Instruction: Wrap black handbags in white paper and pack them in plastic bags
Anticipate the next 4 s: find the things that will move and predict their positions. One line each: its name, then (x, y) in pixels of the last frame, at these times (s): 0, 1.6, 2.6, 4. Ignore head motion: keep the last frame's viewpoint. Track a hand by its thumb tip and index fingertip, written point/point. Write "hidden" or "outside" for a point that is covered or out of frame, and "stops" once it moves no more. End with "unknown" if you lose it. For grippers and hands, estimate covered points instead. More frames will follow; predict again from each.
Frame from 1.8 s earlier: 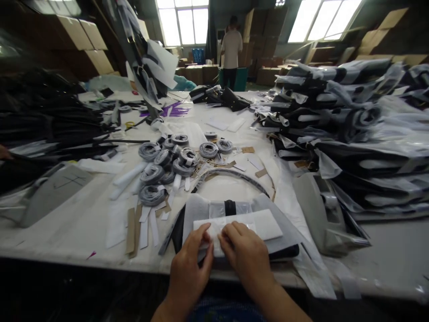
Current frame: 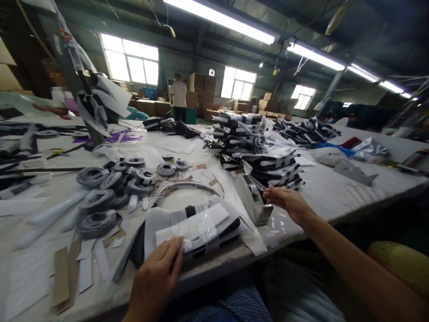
piece of clear tape: (263, 191) hidden (182, 232) (182, 228)

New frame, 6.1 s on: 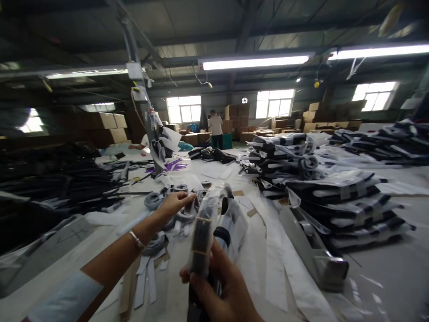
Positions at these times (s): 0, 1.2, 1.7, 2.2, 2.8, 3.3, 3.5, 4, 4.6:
black handbag wrapped in white paper: (216, 246) (239, 280) (238, 292) (218, 287) (200, 265) (201, 270) (199, 273) (201, 288) (205, 296)
coiled strap in white wrap: (187, 210) (221, 209) (229, 214) (219, 210) (210, 200) (210, 202) (209, 203) (211, 207) (213, 208)
cardboard strip, brown and white: hidden hidden hidden hidden hidden hidden (246, 206) (249, 215) (251, 219)
left hand: (195, 194)/(192, 201) (201, 202)/(202, 221) (211, 206)/(211, 216) (193, 200)/(194, 207) (184, 210)/(188, 211) (183, 207)/(188, 212) (183, 209)/(189, 214) (188, 210)/(192, 217) (189, 212)/(192, 218)
right hand: (193, 281)/(199, 232) (194, 273)/(203, 227) (224, 276)/(223, 241) (253, 237)/(252, 234) (247, 212)/(246, 207) (239, 205)/(239, 201) (240, 197)/(241, 194) (244, 219)/(244, 216) (249, 217)/(248, 214)

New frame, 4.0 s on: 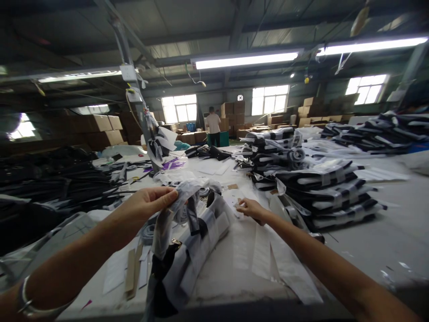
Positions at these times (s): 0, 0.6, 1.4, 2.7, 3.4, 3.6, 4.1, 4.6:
black handbag wrapped in white paper: (189, 243) (191, 246) (186, 251) (188, 269) (189, 269) (187, 269) (188, 272) (191, 275)
coiled strap in white wrap: (201, 191) (202, 192) (203, 194) (216, 198) stops
cardboard strip, brown and white: (241, 205) (243, 207) (233, 232) (202, 215) (205, 213) (204, 214) (199, 211) (195, 211)
left hand: (180, 193)/(186, 201) (181, 194)/(185, 202) (181, 191)/(186, 203) (196, 211)/(201, 198) (201, 210)/(199, 191) (198, 208)/(197, 195) (202, 216)/(201, 201) (191, 211)/(195, 211)
right hand: (236, 208)/(237, 205) (241, 206)/(241, 203) (221, 223)/(218, 218) (203, 201)/(195, 211) (216, 201)/(204, 209) (215, 223)/(207, 206) (207, 211)/(200, 200) (204, 212)/(198, 200)

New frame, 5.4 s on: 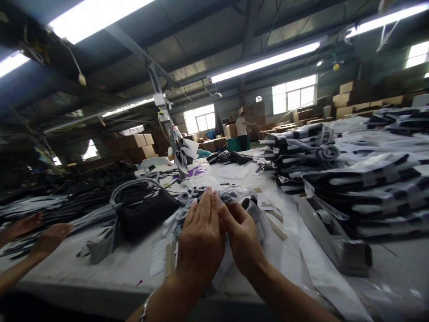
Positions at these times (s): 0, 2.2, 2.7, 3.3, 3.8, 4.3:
black handbag wrapped in white paper: (225, 246) hidden (210, 251) (215, 252) (213, 255) (218, 248)
coiled strap in white wrap: (230, 198) hidden (227, 198) (232, 201) (223, 199) (215, 188)
cardboard strip, brown and white: hidden hidden (216, 208) (220, 211) (223, 214) (224, 190)
piece of clear tape: hidden (268, 235) (222, 212) (222, 211) hidden hidden
right hand: (225, 205)/(219, 205) (276, 242)/(274, 245) (221, 214)/(227, 229) (223, 214)/(229, 227) (229, 213)/(230, 200) (224, 185)/(228, 181)

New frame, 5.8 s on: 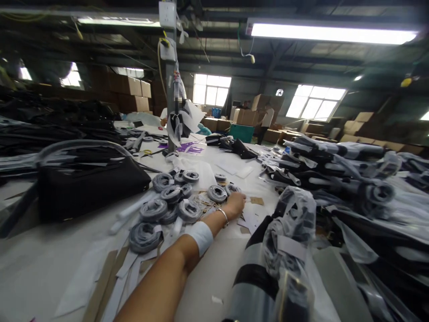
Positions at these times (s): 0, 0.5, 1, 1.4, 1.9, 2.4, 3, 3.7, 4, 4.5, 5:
black handbag wrapped in white paper: hidden hidden (261, 282) outside outside stops
cardboard strip, brown and white: hidden hidden (297, 252) (359, 315) hidden hidden hidden hidden hidden hidden hidden
paper hang tag with string: hidden (251, 199) (236, 207) (236, 258) hidden hidden hidden outside outside outside hidden
left hand: (251, 203)/(248, 198) (251, 194)/(248, 189) (238, 174)/(233, 179) (268, 202)/(250, 201) unknown

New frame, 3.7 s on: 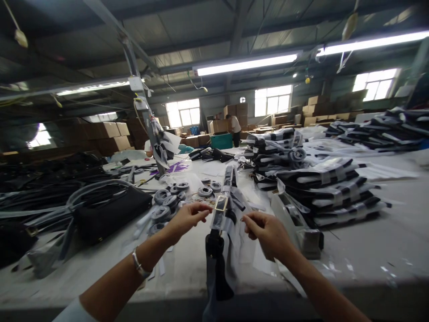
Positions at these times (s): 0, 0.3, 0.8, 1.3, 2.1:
paper hang tag with string: (267, 248) (254, 242) (236, 237) (233, 222) hidden
left hand: (214, 212)/(214, 210) (229, 227)/(228, 223) (198, 217)/(198, 222) (213, 224)/(219, 217) (211, 229)/(218, 226)
right hand: (242, 216)/(243, 225) (229, 213)/(228, 222) (233, 237)/(224, 223) (229, 222)/(227, 223) (221, 221)/(222, 192)

